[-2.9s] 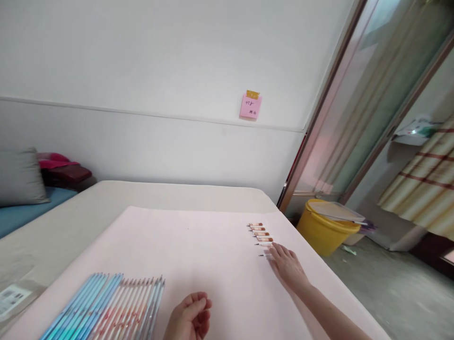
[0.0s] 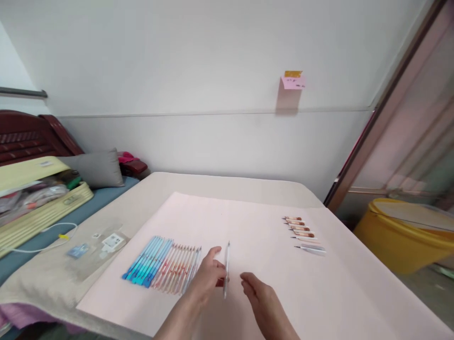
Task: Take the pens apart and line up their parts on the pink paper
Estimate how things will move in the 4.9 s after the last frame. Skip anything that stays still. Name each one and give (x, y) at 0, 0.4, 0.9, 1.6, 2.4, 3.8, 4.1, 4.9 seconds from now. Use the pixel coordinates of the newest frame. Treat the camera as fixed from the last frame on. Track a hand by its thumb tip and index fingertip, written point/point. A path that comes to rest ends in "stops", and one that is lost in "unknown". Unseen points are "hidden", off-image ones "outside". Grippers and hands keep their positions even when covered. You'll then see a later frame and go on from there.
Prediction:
pale blue-white gel pen: (227, 270) (242, 278) (234, 277) (233, 275) (234, 275) stops
left hand: (226, 273)/(223, 250) (242, 280)/(241, 264) (229, 256)/(233, 260) (228, 257)/(227, 264) (226, 255)/(231, 255) (229, 259)/(231, 260) (229, 260)/(230, 262) (229, 257)/(233, 258)
right hand: (246, 281)/(239, 280) (239, 272)/(236, 280) (237, 271)/(234, 285) (234, 276)/(239, 290) (237, 276)/(236, 288) (238, 276)/(237, 281) (237, 279)/(236, 282) (240, 274)/(237, 285)

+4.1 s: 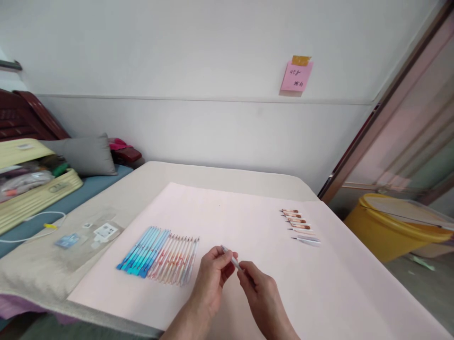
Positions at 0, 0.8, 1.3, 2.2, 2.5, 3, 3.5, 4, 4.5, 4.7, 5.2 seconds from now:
pale blue-white gel pen: (238, 265) (238, 265) (238, 268) (241, 278) (238, 272) (248, 266) (243, 267) (242, 267) (237, 266) (238, 261) (245, 257)
left hand: (231, 252)/(231, 254) (231, 249)/(235, 250) (234, 255)/(233, 262) (225, 247)/(226, 252) (216, 241)/(215, 245) (222, 245)/(222, 244) (239, 258)/(240, 257) (241, 263)/(240, 263) (226, 252)/(222, 252) (220, 248)/(217, 248) (225, 251)/(222, 251)
right hand: (239, 270)/(236, 273) (242, 266)/(239, 276) (239, 272)/(242, 286) (241, 271)/(238, 282) (243, 275)/(240, 286) (250, 264)/(248, 274) (246, 266)/(241, 265) (244, 268)/(238, 270) (245, 269)/(242, 265) (248, 266)/(248, 264) (254, 260)/(254, 258)

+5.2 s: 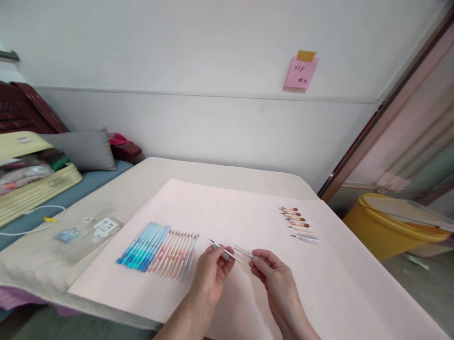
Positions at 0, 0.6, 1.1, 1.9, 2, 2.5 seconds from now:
pale blue-white gel pen: (245, 253) (235, 259) stops
left hand: (225, 247)/(223, 247) (232, 254)/(231, 254) (233, 254)/(231, 254) (231, 255)/(231, 256) (231, 254)/(231, 255) (235, 251)/(232, 251)
right hand: (254, 256)/(254, 254) (237, 268)/(235, 257) (239, 266)/(233, 258) (236, 264)/(232, 255) stops

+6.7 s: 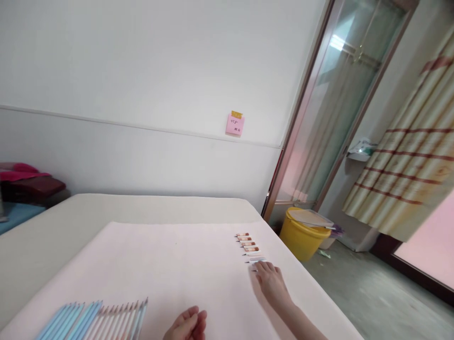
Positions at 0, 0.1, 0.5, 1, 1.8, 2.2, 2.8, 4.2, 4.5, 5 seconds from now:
pale blue-white gel pen: (140, 321) (140, 321) (140, 321) (140, 321) (155, 321) (181, 322) (199, 324) (193, 328) (192, 329) (194, 326)
right hand: (261, 275)/(253, 269) (247, 281)/(240, 275) (208, 303)/(203, 296) (214, 318)/(213, 309) (213, 310)/(212, 316) (220, 313)/(212, 320) (202, 315)/(196, 315) (192, 329)/outside (192, 331)/outside (195, 330)/(189, 335)

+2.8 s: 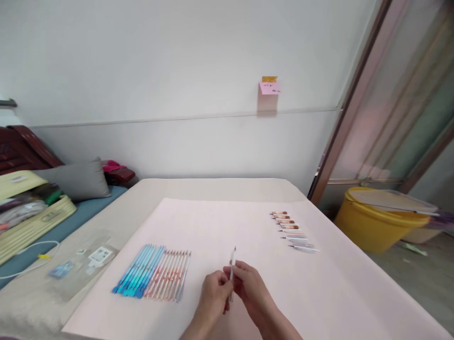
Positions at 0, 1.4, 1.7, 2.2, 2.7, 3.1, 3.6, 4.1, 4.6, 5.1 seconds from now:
left hand: (232, 275)/(229, 287) (218, 258)/(221, 255) (218, 258)/(219, 260) (219, 257)/(221, 255) (220, 258)/(221, 255) (218, 258)/(221, 254) (218, 258)/(221, 256) (219, 259)/(221, 255) (206, 250)/(208, 257) (201, 248)/(200, 252)
right hand: (234, 266)/(229, 266) (225, 273)/(227, 287) (225, 273)/(224, 285) (227, 274)/(224, 277) (228, 273)/(226, 279) (229, 275)/(226, 274) (231, 276)/(227, 282) (231, 275)/(228, 279) (232, 278)/(227, 274) (239, 273)/(234, 271)

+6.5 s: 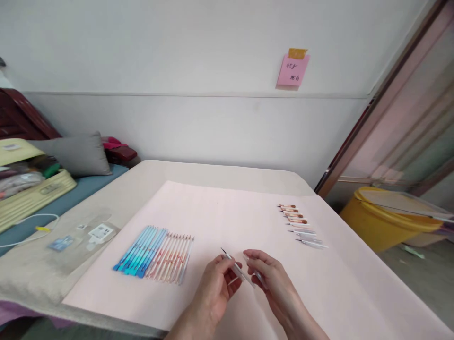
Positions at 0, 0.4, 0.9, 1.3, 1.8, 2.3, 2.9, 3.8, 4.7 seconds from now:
pale blue-white gel pen: (242, 271) (245, 275) (245, 276) (238, 264) (234, 262) (238, 257) (321, 258) (322, 256) (316, 251)
left hand: (234, 260)/(232, 259) (245, 268)/(243, 270) (244, 266)/(246, 266) (232, 254)/(232, 255) (229, 255)/(229, 257) (231, 252)/(230, 254) (234, 251)/(230, 249) (240, 255)/(236, 252) (240, 253)/(235, 249)
right hand: (250, 258)/(246, 255) (243, 262)/(245, 265) (246, 266)/(241, 265) (250, 254)/(244, 248) (238, 263)/(240, 254) (240, 260)/(242, 253) (327, 259)/(328, 255) (342, 262)/(333, 252) (327, 256)/(322, 256)

